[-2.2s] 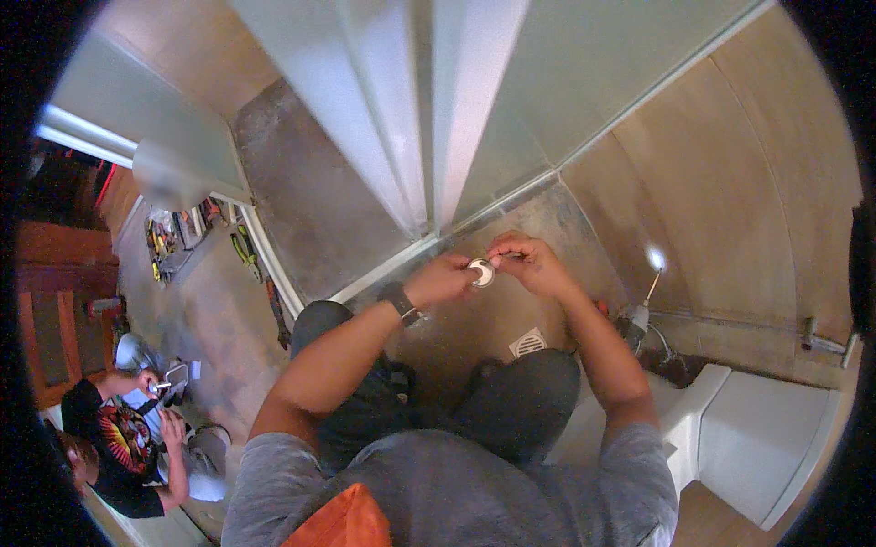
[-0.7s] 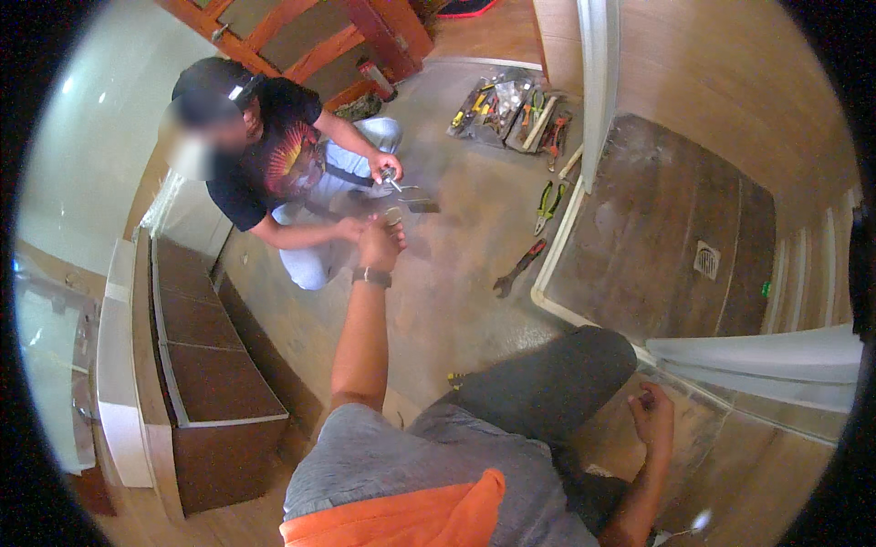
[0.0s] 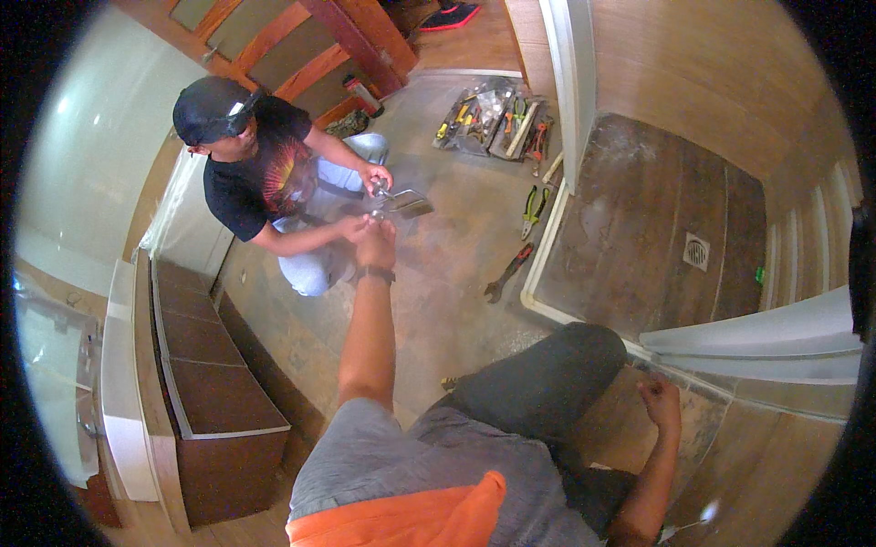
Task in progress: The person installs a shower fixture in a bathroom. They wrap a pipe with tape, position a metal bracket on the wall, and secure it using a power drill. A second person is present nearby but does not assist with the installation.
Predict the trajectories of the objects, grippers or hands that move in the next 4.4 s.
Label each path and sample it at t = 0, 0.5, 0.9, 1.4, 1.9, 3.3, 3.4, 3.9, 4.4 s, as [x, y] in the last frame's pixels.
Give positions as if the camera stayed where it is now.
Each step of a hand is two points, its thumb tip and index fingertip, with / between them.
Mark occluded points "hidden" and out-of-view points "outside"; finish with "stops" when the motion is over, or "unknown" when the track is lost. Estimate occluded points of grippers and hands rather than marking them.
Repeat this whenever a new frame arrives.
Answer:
cordless power drill: hidden hidden hidden hidden hidden [648, 530] [639, 534] hidden outside
left hand: [373, 218]/[379, 216] [421, 224]/[425, 230] [495, 298]/[499, 301] [516, 332]/[510, 335] [514, 344]/[505, 342] [643, 514]/[646, 504] [634, 490]/[637, 481] [633, 528]/[638, 515] outside/[641, 540]
right hand: [641, 389]/[650, 383] [639, 394]/[649, 383] [640, 393]/[650, 381] [644, 394]/[654, 385] [635, 396]/[647, 383] [653, 509]/[651, 534] [653, 507]/[653, 527] outside outside

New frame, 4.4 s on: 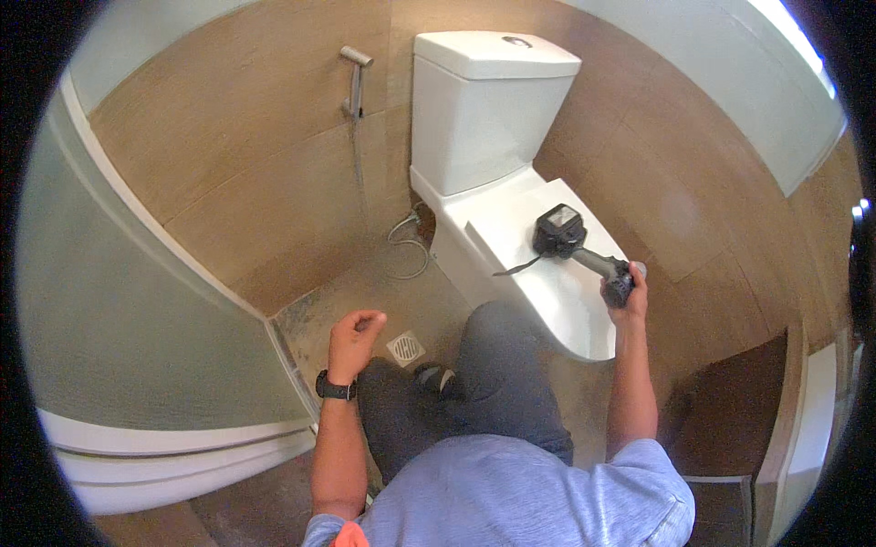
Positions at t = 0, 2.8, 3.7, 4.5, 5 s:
red and black adjustable wrench: [389, 542] [389, 542] [379, 544] [398, 546] [350, 470]
left hand: [379, 318]/[375, 315] [248, 101]/[232, 85] [385, 538]/[388, 539] [424, 544]/outside [370, 486]/[357, 485]
right hand: [633, 260]/[620, 259] [411, 226]/[410, 233] [378, 295]/[371, 288] [396, 392]/[385, 381] [554, 442]/[550, 457]

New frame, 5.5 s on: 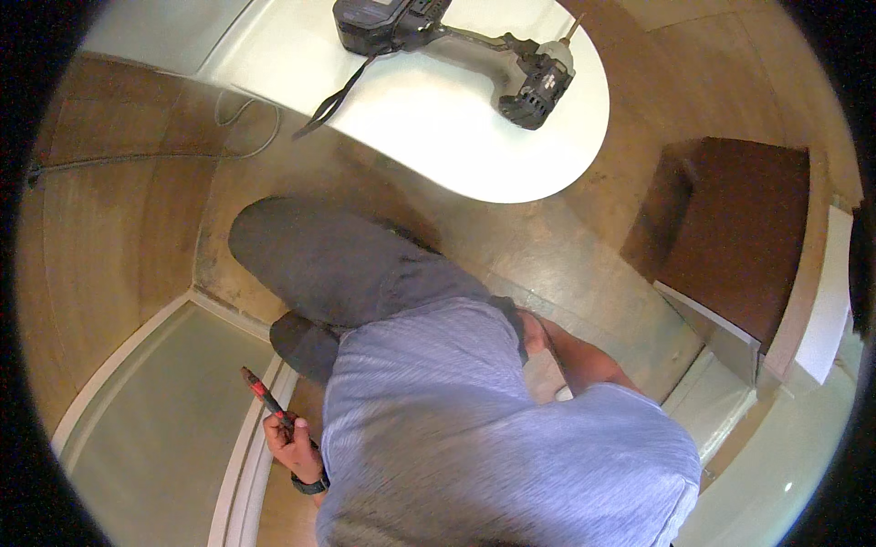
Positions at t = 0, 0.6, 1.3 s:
red and black adjustable wrench: [268, 401] [287, 381] [192, 370]
left hand: [299, 419]/[286, 420] [314, 401]/[302, 401] [264, 332]/[256, 327]
right hand: [511, 304]/[497, 315] [523, 326]/[521, 327] [485, 281]/[472, 249]

